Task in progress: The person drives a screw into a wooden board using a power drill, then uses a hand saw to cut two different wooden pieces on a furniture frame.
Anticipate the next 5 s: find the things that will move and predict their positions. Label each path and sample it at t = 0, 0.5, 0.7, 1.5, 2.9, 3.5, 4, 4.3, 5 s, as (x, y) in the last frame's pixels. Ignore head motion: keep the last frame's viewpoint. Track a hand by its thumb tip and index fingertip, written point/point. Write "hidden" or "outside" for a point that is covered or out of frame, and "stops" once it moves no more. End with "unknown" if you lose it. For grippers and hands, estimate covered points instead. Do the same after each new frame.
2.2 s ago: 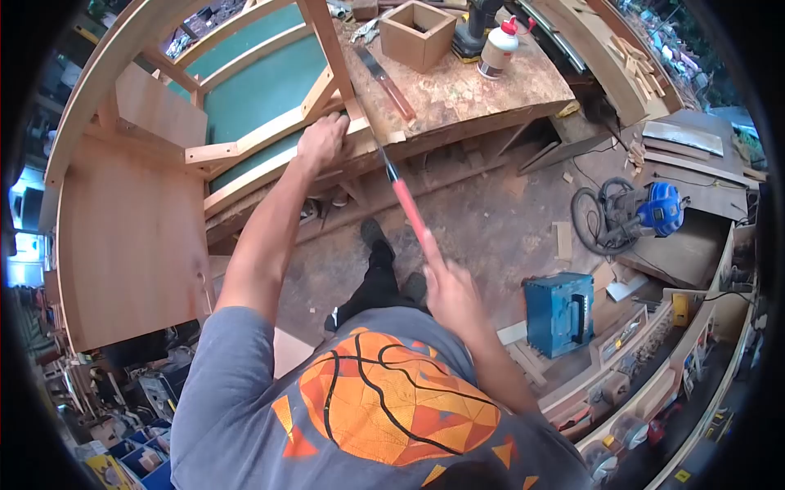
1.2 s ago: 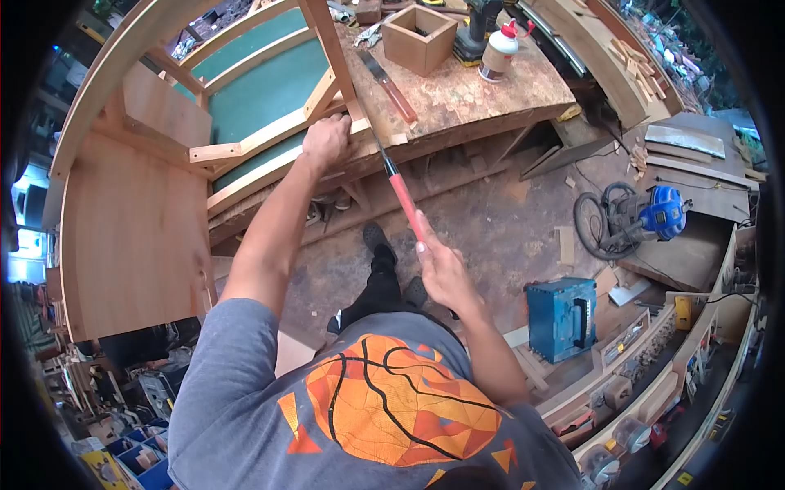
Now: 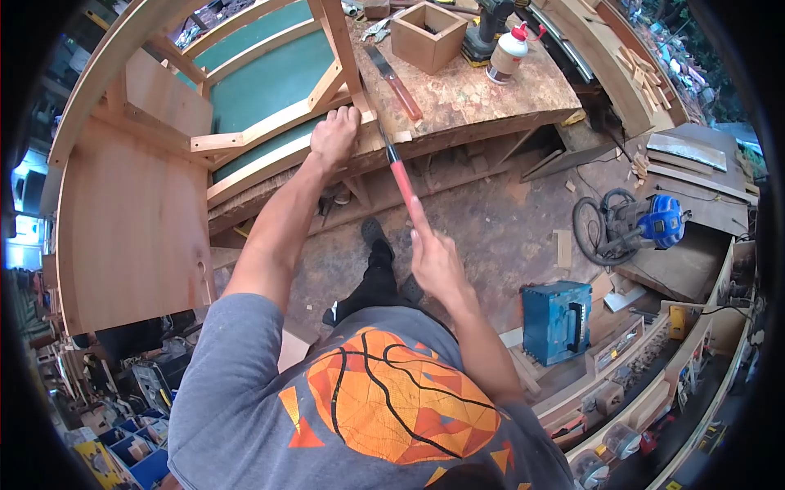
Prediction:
long pull saw with red handle: (397, 169) (405, 179) (391, 147) (388, 143) (405, 193) (410, 190) (413, 186) (411, 186) (420, 92)
left hand: (350, 134)/(349, 119) (351, 135)/(350, 121) (351, 135)/(351, 120) (352, 139)/(350, 121) (261, 144)/(274, 152) (242, 159)/(245, 163) (264, 158)/(233, 173) (352, 150)/(337, 122) (354, 145)/(338, 127)
right hand: (415, 237)/(418, 194) (425, 253)/(428, 208) (410, 216)/(413, 171) (407, 210)/(412, 162) (438, 268)/(437, 228) (440, 270)/(441, 226) (442, 265)/(443, 222) (439, 271)/(440, 228) (456, 148)/(447, 120)

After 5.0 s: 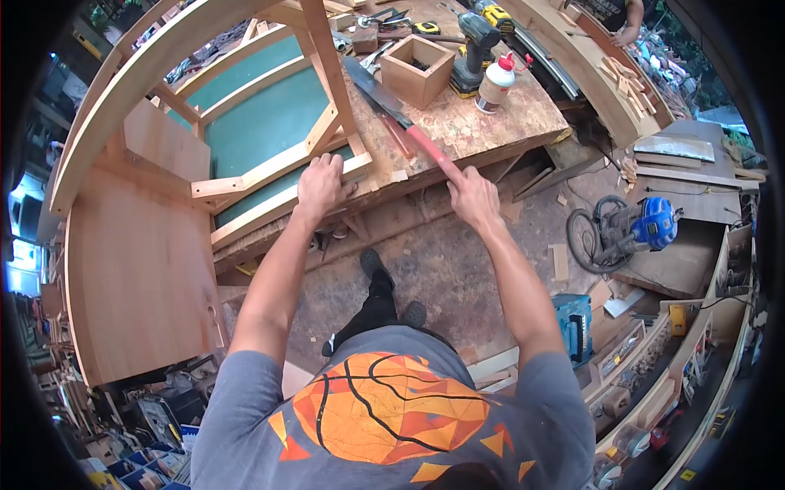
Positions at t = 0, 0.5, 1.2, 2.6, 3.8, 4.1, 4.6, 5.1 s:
long pull saw with red handle: (415, 132) (400, 113) (404, 119) stops
small saw with brown wooden handle: (388, 122) (388, 122) (393, 171) (387, 189) (383, 185) (382, 186) (380, 180) (395, 205)
right hand: (452, 185)/(442, 158) (408, 141)/(412, 124) (409, 204)/(407, 173) (399, 216)/(399, 193) (395, 217)/(392, 188) (397, 213)/(393, 184) (394, 213)/(392, 189) (404, 243)/(402, 216)

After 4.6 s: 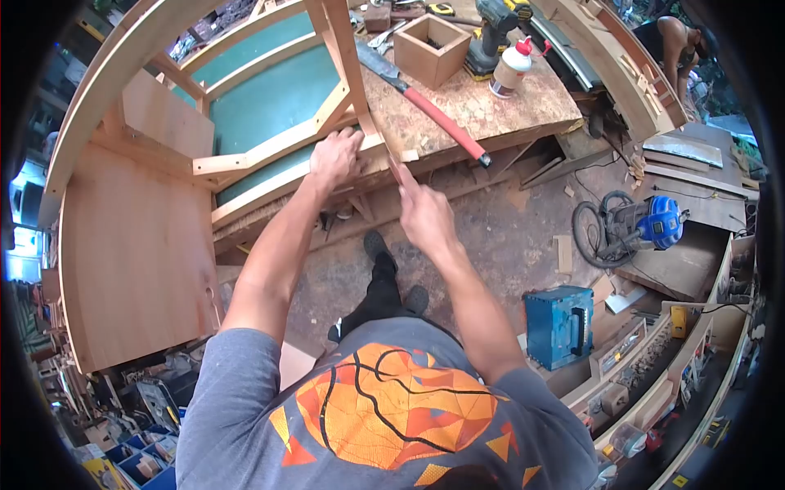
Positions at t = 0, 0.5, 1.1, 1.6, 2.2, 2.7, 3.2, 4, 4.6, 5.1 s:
small saw with brown wooden handle: (391, 159) (406, 185) (397, 175) (395, 171) (401, 180) (391, 167) (395, 167) (401, 182) (390, 147) (403, 188)
right hand: (404, 193)/(403, 168) (414, 225)/(413, 197) (410, 222)/(410, 192) (410, 210)/(409, 181) (415, 219)/(413, 190) (404, 201)/(400, 173) (407, 199)/(403, 171) (414, 222)/(410, 193) (403, 172)/(401, 149) (414, 230)/(415, 199)

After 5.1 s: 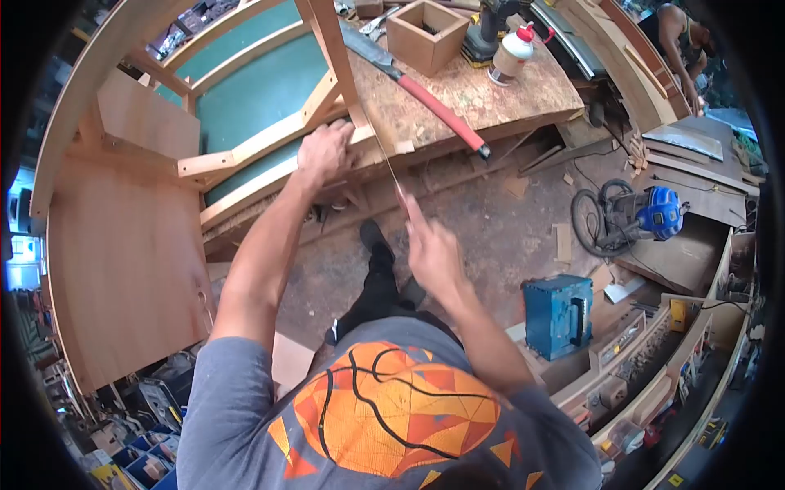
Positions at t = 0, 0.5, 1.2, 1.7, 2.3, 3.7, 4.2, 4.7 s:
small saw with brown wooden handle: (397, 184) (395, 175) (393, 166) (384, 154) (393, 163) (407, 186) (380, 139) (394, 169)
right hand: (410, 229)/(410, 196) (402, 223)/(403, 194) (409, 219)/(403, 184) (398, 191)/(393, 160) (411, 220)/(402, 182) (420, 231)/(415, 194) (390, 172)/(388, 141) (410, 217)/(406, 179)

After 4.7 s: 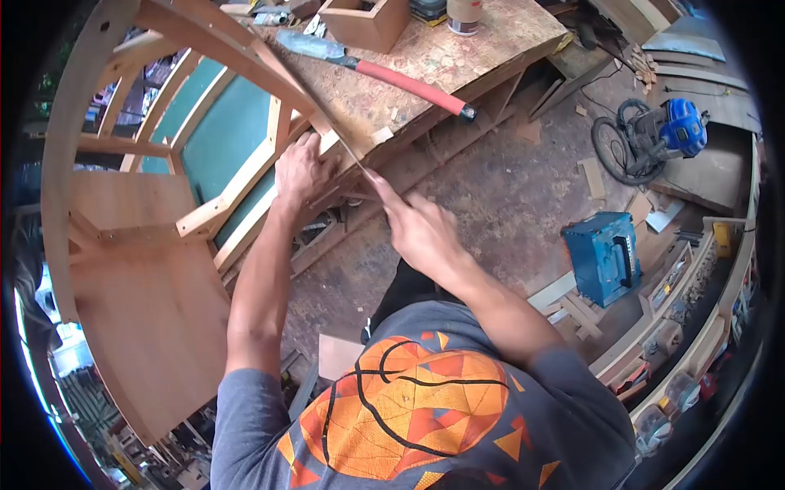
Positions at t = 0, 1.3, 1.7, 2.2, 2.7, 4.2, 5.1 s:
small saw with brown wooden handle: (364, 169) (340, 142) (353, 163) (357, 167) (358, 163) (353, 160) (351, 158)
right hand: (396, 213)/(380, 176) (364, 172)/(353, 142) (379, 200)/(362, 169) (385, 205)/(365, 171) (386, 201)/(373, 170) (381, 200)/(367, 169) (376, 192)/(358, 159)

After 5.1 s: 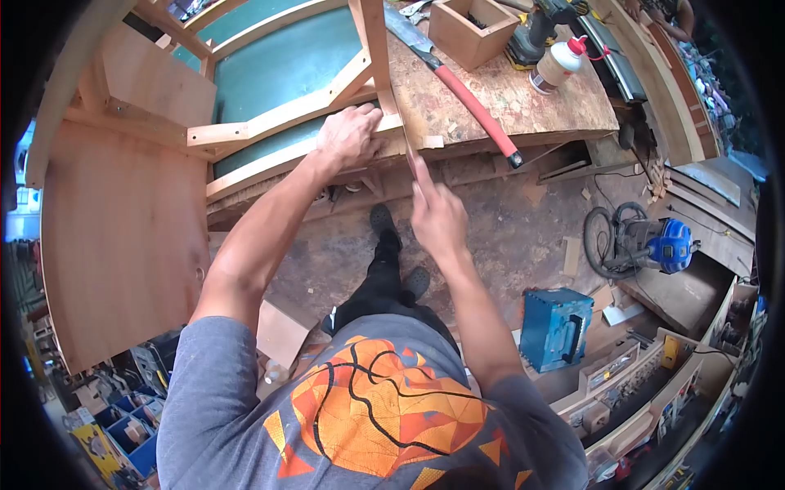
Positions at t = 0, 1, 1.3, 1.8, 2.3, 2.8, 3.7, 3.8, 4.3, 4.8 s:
small saw with brown wooden handle: (411, 151) (427, 191) (420, 172) (415, 162) (409, 129) (419, 174) (411, 145) (406, 131) (412, 161) (420, 176)
right hand: (417, 193)/(419, 155) (432, 232)/(433, 197) (426, 219)/(427, 180) (423, 218)/(424, 185) (417, 171)/(415, 134) (424, 223)/(428, 192) (423, 182)/(422, 149) (418, 170)/(415, 136) (420, 209)/(424, 178) (426, 229)/(429, 196)

